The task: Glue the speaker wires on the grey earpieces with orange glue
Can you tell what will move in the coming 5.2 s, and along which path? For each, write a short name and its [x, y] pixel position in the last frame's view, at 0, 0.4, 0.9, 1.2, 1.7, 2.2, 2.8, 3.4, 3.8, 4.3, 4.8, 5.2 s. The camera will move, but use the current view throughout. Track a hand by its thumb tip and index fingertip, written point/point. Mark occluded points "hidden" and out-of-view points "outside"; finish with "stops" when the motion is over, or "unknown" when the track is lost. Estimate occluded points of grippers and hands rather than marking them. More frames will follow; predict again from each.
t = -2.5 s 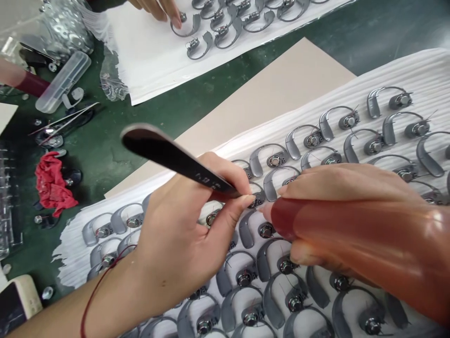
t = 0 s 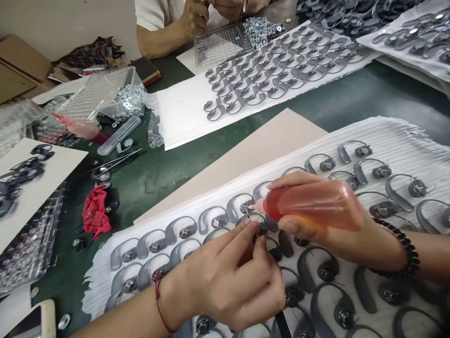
orange glue squeeze bottle: [311, 205] [304, 207] [299, 224] [303, 212] [307, 221] [311, 225] [317, 239] [300, 249] [302, 258] [303, 258] [308, 245] [309, 218]
dark metal tweezers: [267, 277] [269, 279] [270, 275] [268, 275] [226, 225] [225, 197] [231, 187] [239, 176] [244, 177] [243, 177] [238, 186] [230, 188]
left hand: [269, 272]/[270, 265] [268, 273]/[271, 268] [268, 269]/[271, 265] [266, 261]/[269, 259] [234, 216]/[247, 225] [235, 208]/[244, 207] [236, 202]/[246, 201] [240, 196]/[247, 196] [241, 197]/[250, 199] [239, 198]/[251, 200] [236, 204]/[247, 205] [237, 204]/[245, 205]
right hand: [276, 225]/[277, 215] [272, 226]/[270, 206] [269, 236]/[266, 202] [274, 226]/[266, 200] [275, 233]/[272, 205] [276, 234]/[275, 207] [277, 248]/[271, 211] [274, 244]/[261, 219] [276, 253]/[260, 223] [276, 254]/[260, 225] [277, 245]/[267, 218] [277, 229]/[272, 211]

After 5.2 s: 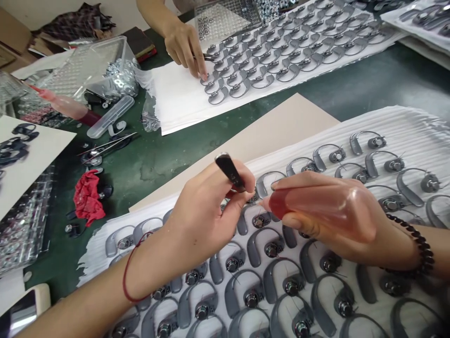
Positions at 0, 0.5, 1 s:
orange glue squeeze bottle: [321, 209] [323, 222] [331, 215]

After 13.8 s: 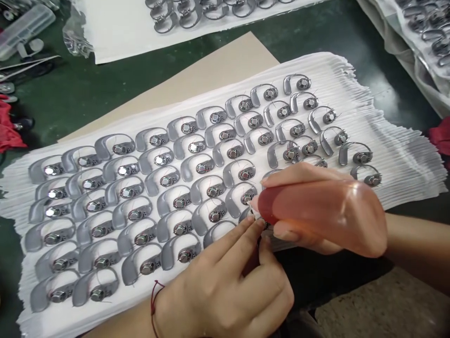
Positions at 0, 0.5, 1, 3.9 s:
orange glue squeeze bottle: [321, 212] [323, 209] [333, 206] hidden
right hand: [271, 228]/[270, 191] [272, 218]/[271, 189] [273, 226]/[280, 194] unknown

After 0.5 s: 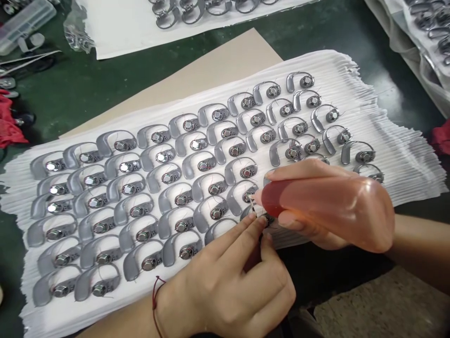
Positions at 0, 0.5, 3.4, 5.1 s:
orange glue squeeze bottle: [326, 207] [337, 203] hidden hidden
dark metal tweezers: [256, 253] [256, 254] hidden [173, 251]
right hand: [274, 215]/[273, 186] [276, 223]/[283, 191] unknown

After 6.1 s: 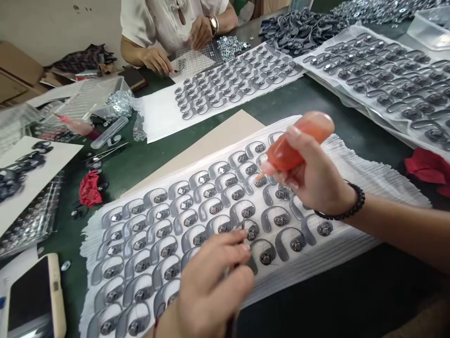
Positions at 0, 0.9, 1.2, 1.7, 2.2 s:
orange glue squeeze bottle: [295, 144] [277, 197] [277, 206] [283, 209] [287, 205]
right hand: [289, 130]/[282, 159] [248, 218]/[254, 205] [246, 222]/[253, 206] [248, 224]/[258, 208] [252, 221]/[257, 202]

